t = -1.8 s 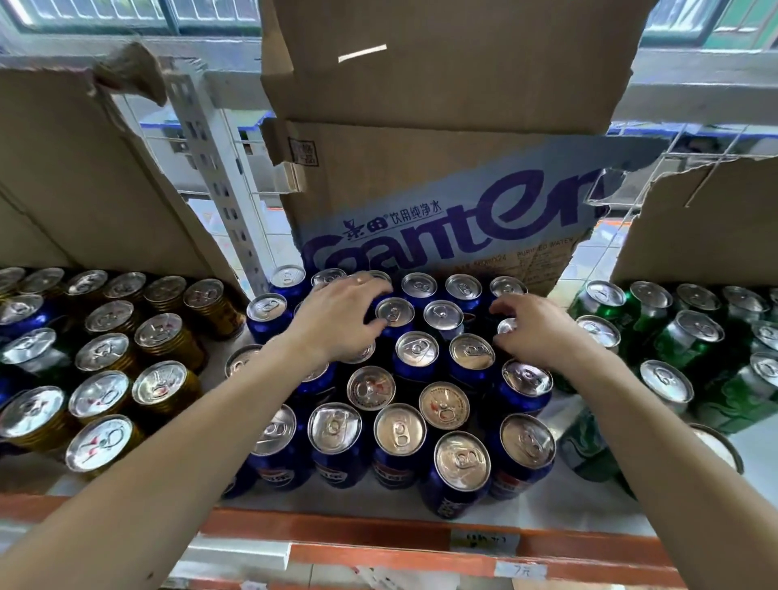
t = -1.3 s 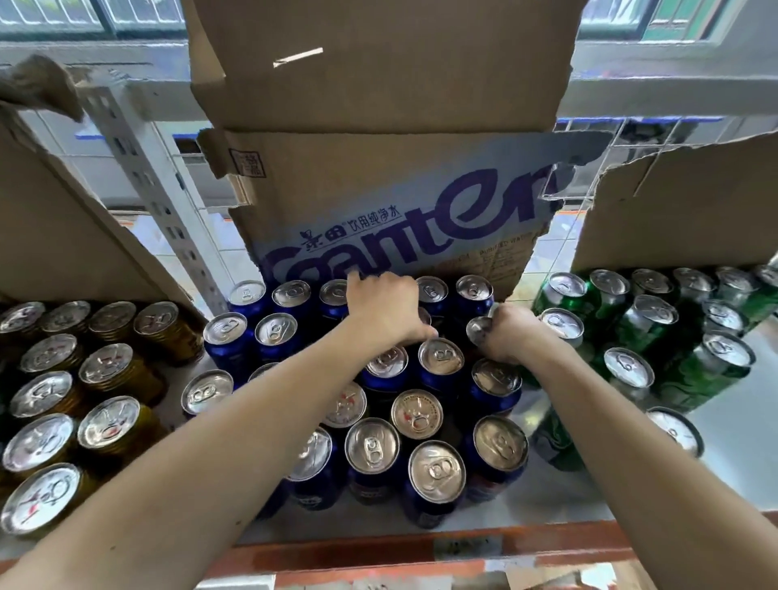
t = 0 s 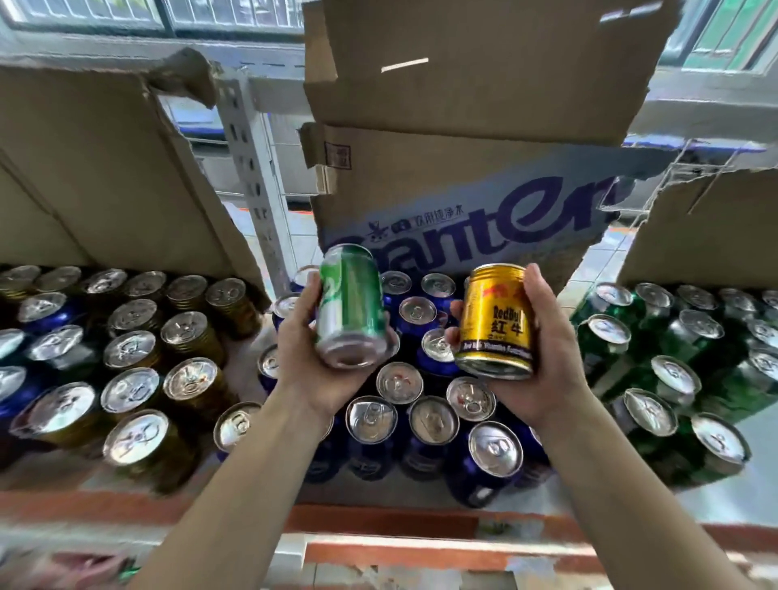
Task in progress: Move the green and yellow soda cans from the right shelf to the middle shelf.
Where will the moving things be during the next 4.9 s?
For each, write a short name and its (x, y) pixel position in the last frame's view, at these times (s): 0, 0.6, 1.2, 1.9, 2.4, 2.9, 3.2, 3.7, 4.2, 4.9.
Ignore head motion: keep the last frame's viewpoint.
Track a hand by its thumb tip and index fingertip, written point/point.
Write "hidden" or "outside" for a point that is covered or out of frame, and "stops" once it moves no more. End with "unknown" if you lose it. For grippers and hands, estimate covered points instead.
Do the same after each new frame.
green Sprite can: (350, 305) (302, 332) (379, 399) outside outside outside outside outside outside outside
gold Red Bull can: (495, 321) (419, 354) (495, 455) outside outside outside outside outside outside outside
left hand: (332, 273)/(376, 283) (293, 305)/(331, 310) (366, 346)/(412, 367) outside outside outside outside outside outside outside/(710, 417)
right hand: (524, 268)/(466, 282) (447, 302)/(393, 315) (543, 402)/(479, 392) outside outside outside outside outside outside outside

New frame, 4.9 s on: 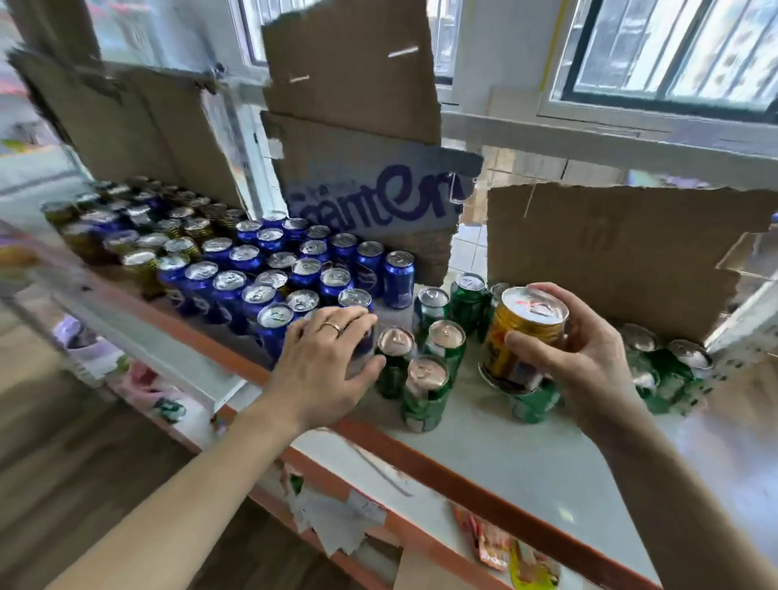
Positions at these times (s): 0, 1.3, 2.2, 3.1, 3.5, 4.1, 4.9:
gold Red Bull can: (521, 339) (82, 244) (67, 176) (125, 199) (137, 206) stops
left hand: (381, 357)/(373, 320) (46, 258)/(63, 239) (33, 181)/(51, 172) (80, 187)/(108, 181) (86, 192)/(109, 185) (84, 186)/(106, 186) (87, 205)/(109, 193)
right hand: (497, 349)/(520, 297) (48, 249)/(88, 213) (50, 181)/(69, 156) (106, 205)/(129, 186) (127, 205)/(146, 186) (102, 191)/(120, 181) (105, 220)/(123, 200)

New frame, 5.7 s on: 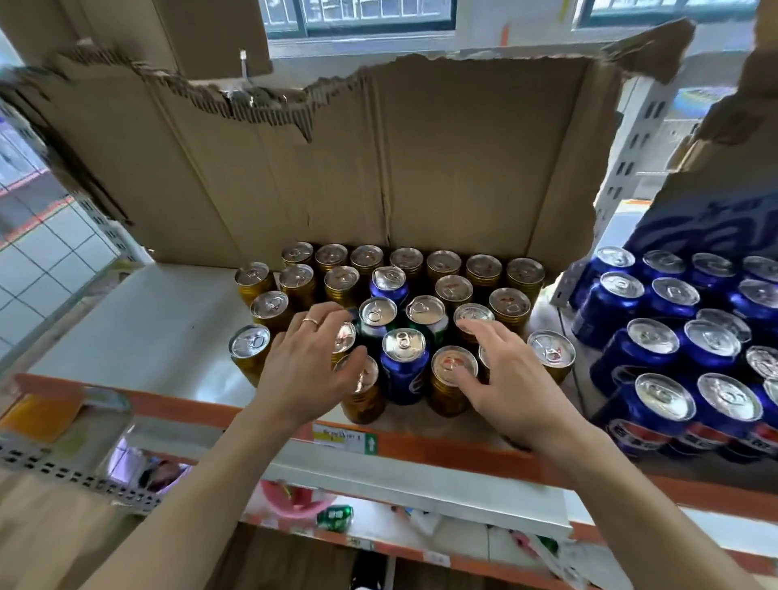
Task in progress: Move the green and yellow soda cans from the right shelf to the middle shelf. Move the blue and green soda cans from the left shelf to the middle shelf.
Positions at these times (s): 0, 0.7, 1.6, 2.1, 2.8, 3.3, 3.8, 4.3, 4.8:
blue Pepsi can: (389, 286) (389, 286) (379, 280) (367, 221) (540, 330) outside outside outside outside
green Sprite can: (425, 319) (425, 319) (425, 308) (454, 225) (694, 386) outside outside outside outside
left hand: (365, 348)/(350, 319) (357, 292)/(382, 260) (374, 300)/(387, 254) (352, 208)/(365, 201) (547, 288)/(577, 315) outside outside outside outside
right hand: (453, 366)/(457, 314) (437, 327)/(416, 272) (421, 335)/(424, 285) (456, 209)/(474, 196) (750, 357)/(669, 344) outside outside outside outside

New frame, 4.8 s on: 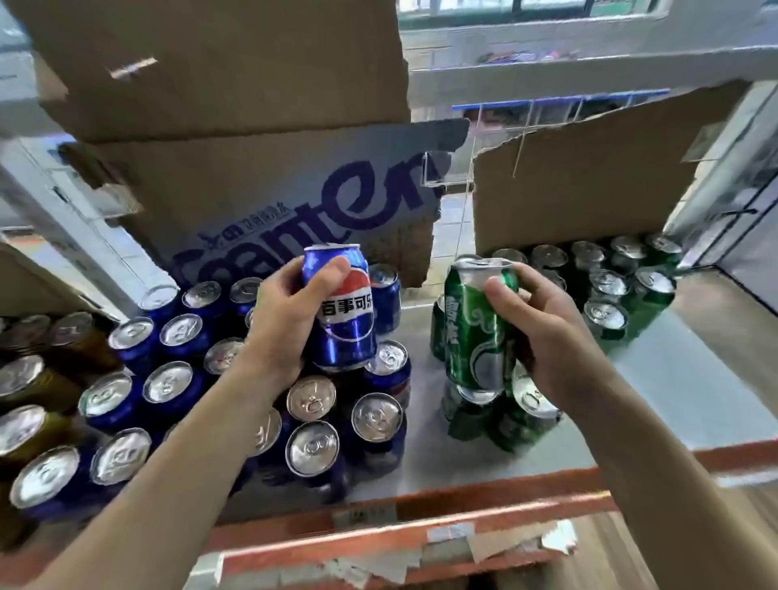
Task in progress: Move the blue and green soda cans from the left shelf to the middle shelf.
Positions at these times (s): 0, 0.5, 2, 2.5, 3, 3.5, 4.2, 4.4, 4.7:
blue Pepsi can: (340, 307) (365, 277) (361, 315) stops
green Sprite can: (479, 327) (540, 292) (564, 288) (540, 308) (509, 304) (500, 299) stops
left hand: (350, 265)/(352, 268) (387, 276)/(350, 246) (472, 306)/(439, 286) (503, 323)/(470, 298) (473, 326)/(446, 302) (473, 325)/(447, 300) (502, 338)/(483, 310) (504, 343)/(486, 314) (505, 344)/(479, 316)
right hand: (482, 282)/(473, 278) (548, 249)/(534, 249) (551, 295)/(566, 248) (531, 315)/(530, 269) (505, 321)/(495, 280) (505, 311)/(498, 268) (577, 333)/(581, 289) (589, 348)/(591, 305) (571, 352)/(567, 307)

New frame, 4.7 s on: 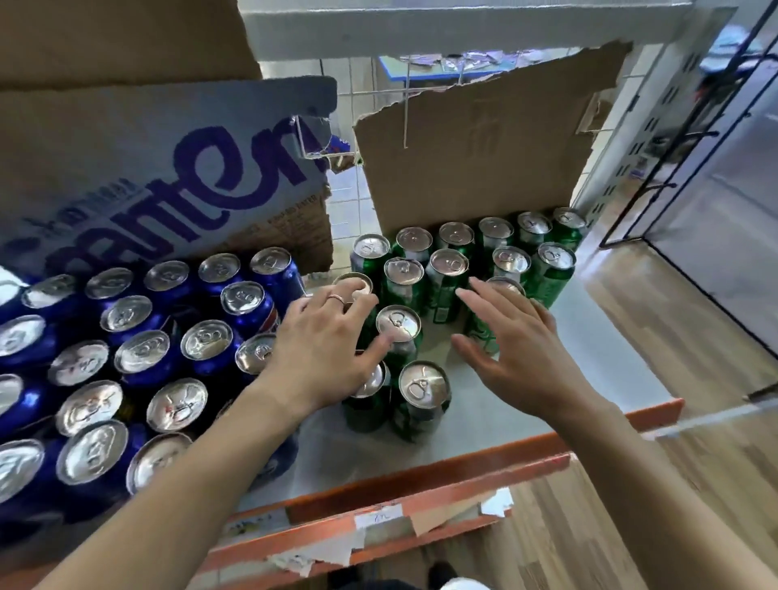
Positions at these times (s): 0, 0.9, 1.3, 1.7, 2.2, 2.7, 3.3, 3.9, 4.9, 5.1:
gold Red Bull can: (179, 408) (179, 408) (179, 408) (179, 408) (172, 402) (166, 403) (172, 401) (128, 349) (175, 325) (155, 338)
gold Red Bull can: (91, 410) (91, 410) (91, 410) (91, 410) (91, 410) (91, 410) (91, 410) (94, 410) outside outside
left hand: (390, 331)/(372, 300) (104, 555)/(43, 527) (19, 472)/(8, 433) (28, 420)/(36, 378) (57, 394)/(84, 355) (40, 396)/(77, 365) (47, 399)/(86, 367) (89, 418)/(121, 368) outside outside
right hand: (455, 336)/(459, 287) (214, 452)/(182, 375) (139, 424)/(143, 394) (137, 407)/(176, 391) (156, 411)/(160, 414) (165, 412)/(148, 412) (172, 414)/(158, 406) (70, 376)/(110, 311) (134, 271)/(126, 264) (114, 283)/(101, 271)

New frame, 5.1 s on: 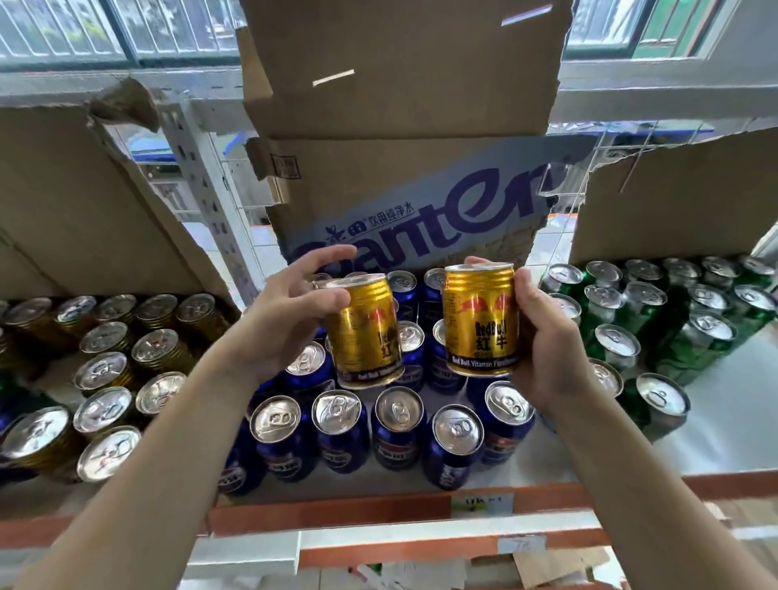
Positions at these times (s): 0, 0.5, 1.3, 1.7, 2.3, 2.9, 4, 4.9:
gold Red Bull can: (480, 320) (464, 346) (418, 433) (197, 543) outside outside outside (38, 341)
gold Red Bull can: (363, 330) (334, 349) (226, 552) outside outside outside outside outside
left hand: (360, 304)/(359, 256) (310, 301)/(365, 304) (155, 470)/(259, 448) outside outside outside outside outside
right hand: (516, 270)/(466, 265) (500, 300)/(448, 297) (457, 378)/(394, 390) (185, 482)/(106, 543) outside outside outside outside/(20, 312)

